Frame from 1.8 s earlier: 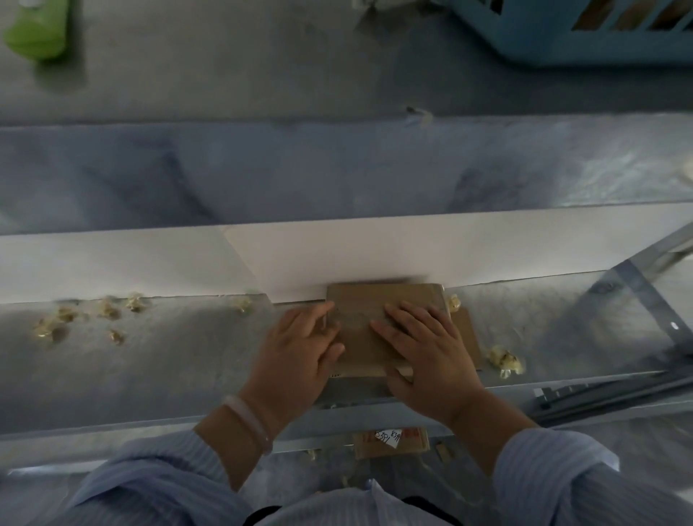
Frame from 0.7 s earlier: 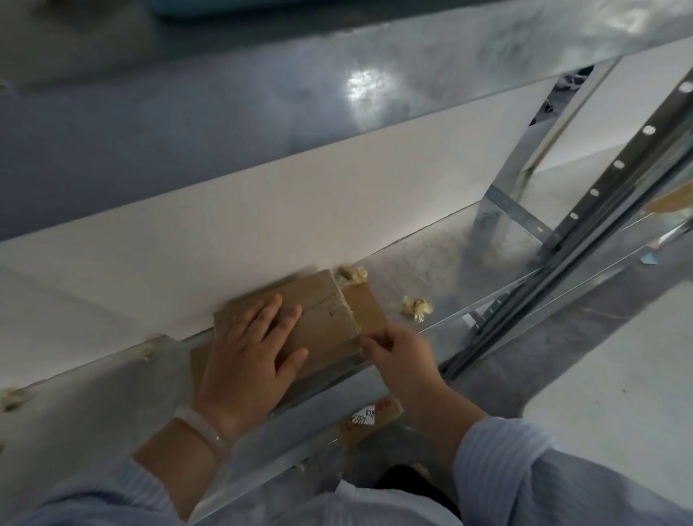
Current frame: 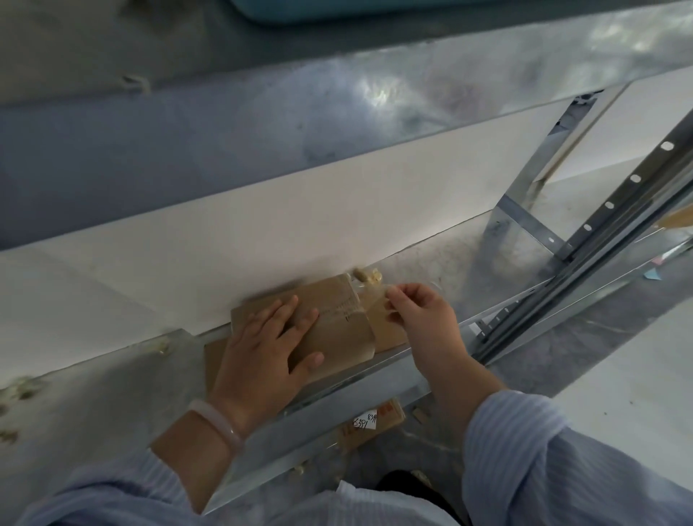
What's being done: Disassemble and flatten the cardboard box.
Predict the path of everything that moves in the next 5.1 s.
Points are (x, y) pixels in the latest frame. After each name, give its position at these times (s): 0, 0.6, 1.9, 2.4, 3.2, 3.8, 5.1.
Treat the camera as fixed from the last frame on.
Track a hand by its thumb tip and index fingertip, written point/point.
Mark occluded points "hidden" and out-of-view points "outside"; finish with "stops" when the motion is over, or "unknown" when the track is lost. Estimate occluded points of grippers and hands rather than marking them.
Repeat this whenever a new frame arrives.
brown cardboard box: (312, 333) (311, 334) (312, 341) (310, 345) (309, 348) (289, 347) (279, 359)
strip of clear packing tape: (366, 304) (354, 311) (351, 320) (351, 326) (345, 331) (300, 344) (247, 380)
left hand: (318, 351)/(314, 306) (316, 352)/(313, 311) (308, 362)/(311, 318) (307, 366)/(311, 320) (305, 367)/(309, 320) (206, 320)/(204, 295) (223, 360)/(230, 354)
right hand: (386, 292)/(384, 297) (368, 316)/(362, 294) (359, 296)/(348, 293) (359, 290)/(351, 295) (341, 292)/(333, 302) (337, 289)/(319, 294) (250, 369)/(233, 327)

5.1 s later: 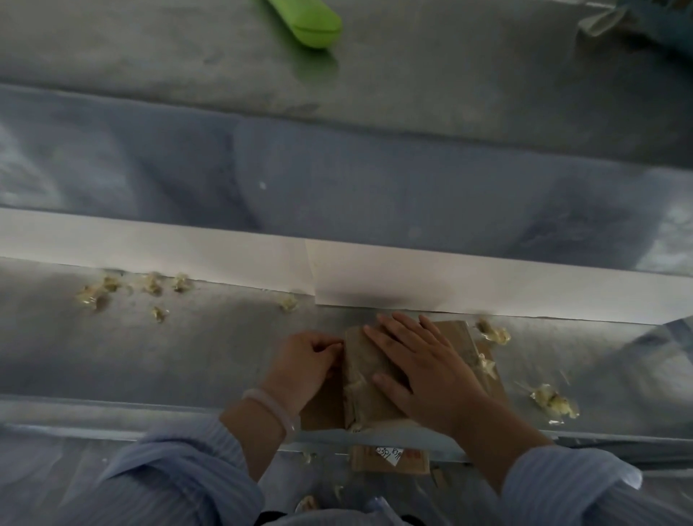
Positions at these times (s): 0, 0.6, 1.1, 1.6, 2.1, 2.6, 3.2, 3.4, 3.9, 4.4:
brown cardboard box: (401, 375) (403, 375) (404, 377) (403, 346) (406, 349) (409, 351) (408, 371) stops
strip of clear packing tape: (353, 374) (352, 374) (354, 374) (345, 345) (350, 351) (357, 337) (351, 353) stops
left hand: (339, 345)/(347, 343) (329, 335)/(330, 336) (364, 341)/(363, 330) (365, 352)/(366, 318) (362, 337)/(362, 332) (348, 327)/(344, 333) (341, 352)/(330, 330) (355, 347)/(353, 334) (350, 347)/(344, 350) (341, 349)/(341, 360)
right hand: (373, 371)/(366, 323) (375, 372)/(368, 324) (376, 366)/(388, 318) (390, 360)/(400, 317) (388, 367)/(399, 325) (399, 343)/(398, 303) (389, 345)/(378, 330) (382, 361)/(377, 330) stops

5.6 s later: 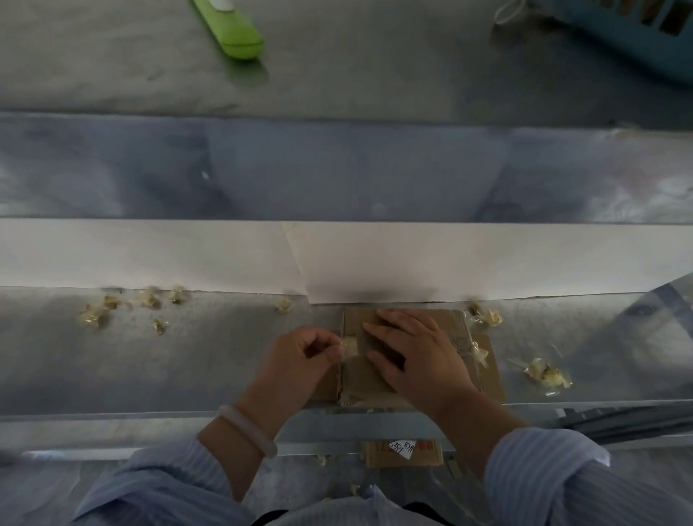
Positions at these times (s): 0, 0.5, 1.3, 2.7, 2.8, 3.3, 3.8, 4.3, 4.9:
strip of clear packing tape: (349, 347) (372, 342) (364, 342) (355, 332) (354, 329) (357, 333) (358, 330) (366, 327) (371, 333)
left hand: (343, 350)/(344, 348) (361, 340)/(370, 340) (365, 354)/(358, 320) (353, 359)/(350, 350) (349, 358)/(352, 355) (346, 352)/(346, 361) (351, 371)/(348, 365) (347, 369)/(349, 369) (353, 346)/(360, 322)
right hand: (370, 349)/(368, 324) (365, 347)/(372, 341) (367, 339)/(367, 329) (355, 320)/(355, 311) (356, 317)/(352, 314) (348, 351)/(361, 324) (357, 338)/(354, 319) (368, 331)/(365, 323) (373, 329)/(372, 324)

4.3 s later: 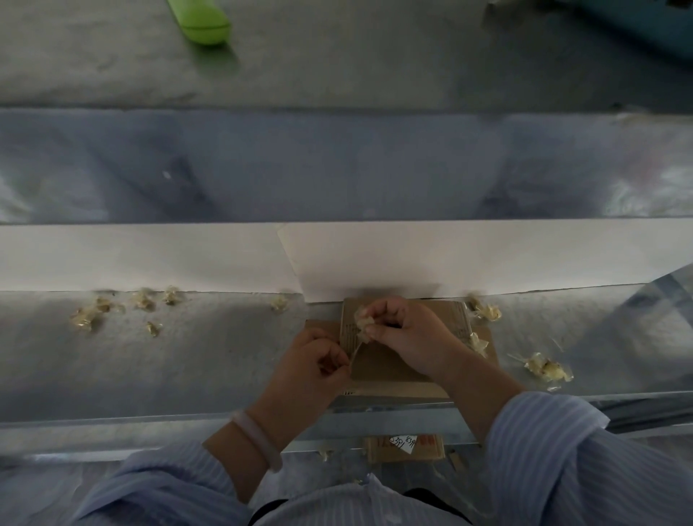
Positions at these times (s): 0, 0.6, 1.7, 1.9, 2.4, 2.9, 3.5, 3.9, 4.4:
strip of clear packing tape: (363, 325) (368, 331) (415, 313) (410, 308) (420, 342) (451, 340) (436, 337) (443, 338) hidden
left hand: (344, 368)/(347, 368) (350, 345)/(357, 320) (351, 345)/(358, 319) (350, 348)/(357, 318) (360, 345)/(370, 322) (390, 352)/(376, 316) (390, 352)/(375, 318) stops
right hand: (365, 330)/(362, 321) (370, 327)/(368, 322) (424, 281)/(420, 284) (421, 281)/(417, 282) (419, 335)/(414, 309) (464, 339)/(452, 329) (437, 328)/(430, 302) (439, 339)/(442, 333) (454, 335)/(441, 316)

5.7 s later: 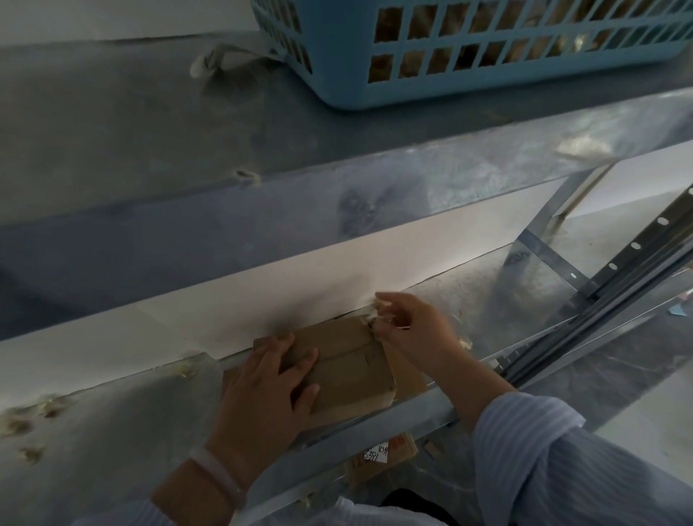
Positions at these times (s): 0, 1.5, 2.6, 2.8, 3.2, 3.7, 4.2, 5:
brown cardboard box: (328, 371) (331, 369) (315, 375) (310, 374) (308, 374) (298, 357) (310, 390) (295, 400)
strip of clear packing tape: (378, 312) (371, 309) (407, 295) stops
left hand: (315, 384)/(312, 358) (316, 381)/(312, 355) (252, 368)/(254, 373) (221, 374)/(249, 388) (298, 414)/(254, 343) (229, 387)/(227, 335) (214, 481)/(269, 425) (300, 441)/(274, 391)
right hand: (376, 323)/(373, 296) (374, 303)/(372, 301) (384, 347)/(372, 353) (383, 337)/(366, 354) (330, 397)/(342, 326) (363, 353)/(362, 301) (374, 334)/(368, 348) (317, 410)/(323, 366)

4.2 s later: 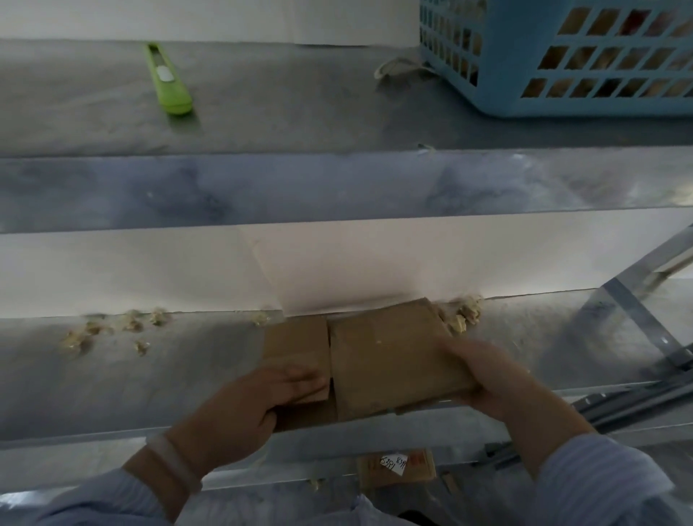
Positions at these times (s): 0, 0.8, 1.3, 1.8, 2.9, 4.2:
brown cardboard box: (366, 363) (345, 373) (349, 386) (354, 387) outside outside
left hand: (274, 409)/(327, 379) (344, 408)/(328, 360) (341, 406)/(329, 368) (286, 412)/(250, 388) outside outside
right hand: (435, 331)/(424, 344) (364, 386)/(375, 352) (370, 396)/(379, 364) (415, 385)/(437, 361) outside outside

